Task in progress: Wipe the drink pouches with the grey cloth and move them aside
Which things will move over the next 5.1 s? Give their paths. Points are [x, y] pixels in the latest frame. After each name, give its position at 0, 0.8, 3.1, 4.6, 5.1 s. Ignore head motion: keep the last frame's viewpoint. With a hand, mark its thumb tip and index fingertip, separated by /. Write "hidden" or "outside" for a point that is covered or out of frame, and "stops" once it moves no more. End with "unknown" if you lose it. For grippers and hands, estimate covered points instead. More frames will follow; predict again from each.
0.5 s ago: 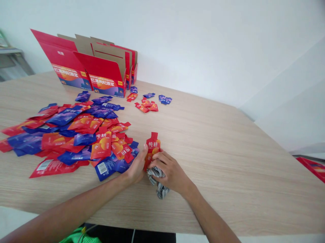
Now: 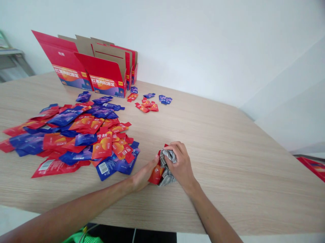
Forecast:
grey striped cloth: [167, 166] [167, 165] [168, 163] [171, 159] [170, 164]
red drink pouch: [158, 170] [158, 169] [84, 110] hidden hidden
red drink pouch: [142, 107] [142, 107] [142, 107] [140, 109] [161, 160]
left hand: [160, 154]/[169, 158] [160, 152]/[169, 157] [104, 107]/[91, 105] [148, 105]/[142, 108] [159, 154]/[160, 158]
right hand: [166, 154]/[163, 151] [166, 153]/[163, 151] [167, 153]/[165, 150] [170, 150]/[169, 145] [169, 153]/[168, 149]

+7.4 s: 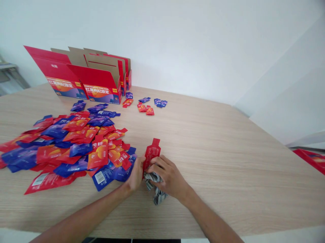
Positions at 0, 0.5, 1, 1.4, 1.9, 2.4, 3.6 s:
grey striped cloth: [156, 186] [164, 172] [163, 178] [168, 166] [172, 163] [169, 170] [161, 180]
red drink pouch: [151, 155] [154, 167] [152, 160] [151, 166] [147, 164] [155, 164] [154, 158]
left hand: [148, 158]/[148, 162] [155, 159]/[157, 164] [150, 151]/[157, 157] [146, 152]/[158, 156] [147, 152]/[156, 156] [157, 155]/[158, 151] [153, 153]/[154, 154]
right hand: [148, 176]/[147, 175] [162, 159]/[159, 157] [158, 164]/[155, 163] [168, 153]/[166, 152] [174, 148]/[173, 148] [164, 160]/[162, 158] [152, 169]/[151, 166]

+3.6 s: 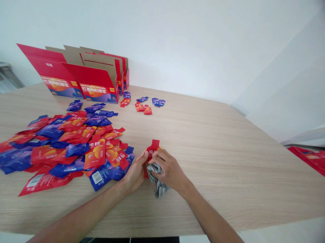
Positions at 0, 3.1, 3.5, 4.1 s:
grey striped cloth: [158, 179] [163, 157] [161, 160] [163, 160]
blue drink pouch: [155, 102] [155, 100] [157, 108] [167, 123]
left hand: [151, 152]/[152, 153] [160, 111]/[159, 108] [165, 119]/[165, 116] [164, 124]/[168, 119]
right hand: [150, 168]/[149, 166] [160, 152]/[160, 152] [158, 157]/[159, 153] [166, 158]/[162, 150]

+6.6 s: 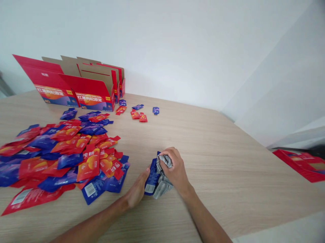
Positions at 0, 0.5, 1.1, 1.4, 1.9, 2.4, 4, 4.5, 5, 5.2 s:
grey striped cloth: [164, 175] [158, 183] [156, 187] [158, 178] [166, 175] [162, 174] [162, 173] [154, 188] [158, 179] [155, 187]
blue drink pouch: [152, 177] [147, 165] [145, 163] [148, 166] [151, 168] [150, 167] hidden [147, 173] [150, 183] [149, 178]
left hand: [153, 166]/[164, 166] [145, 160]/[149, 161] [142, 158]/[150, 158] [147, 160]/[153, 159] [154, 167]/[155, 162] [149, 162]/[154, 160] unknown
right hand: [162, 158]/[159, 157] [154, 169]/[150, 167] [151, 175]/[146, 173] [157, 165]/[153, 163] [163, 154]/[164, 156] [160, 160]/[158, 159] [159, 161]/[156, 160] [148, 178]/[144, 175] [154, 166]/[151, 165] [150, 174]/[146, 172]

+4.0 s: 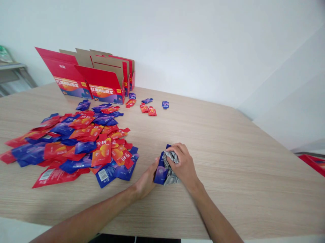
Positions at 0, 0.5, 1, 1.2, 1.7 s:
grey striped cloth: [171, 166] [162, 180] [167, 172] [164, 179] [164, 175]
blue drink pouch: hidden [156, 165] [159, 174] [157, 170] [157, 172]
right hand: [168, 154]/[165, 153] [156, 169]/[153, 167] [163, 159]/[160, 157] [158, 166]/[155, 164] [161, 162]/[157, 160]

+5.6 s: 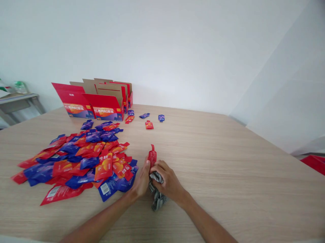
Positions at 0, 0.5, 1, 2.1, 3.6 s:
grey striped cloth: [157, 189] [164, 179] [161, 183] [166, 176] [166, 180]
right hand: [153, 177]/[149, 174] [162, 164]/[159, 162] [157, 170]/[155, 168] [164, 162]/[161, 161] [166, 159]/[165, 160]

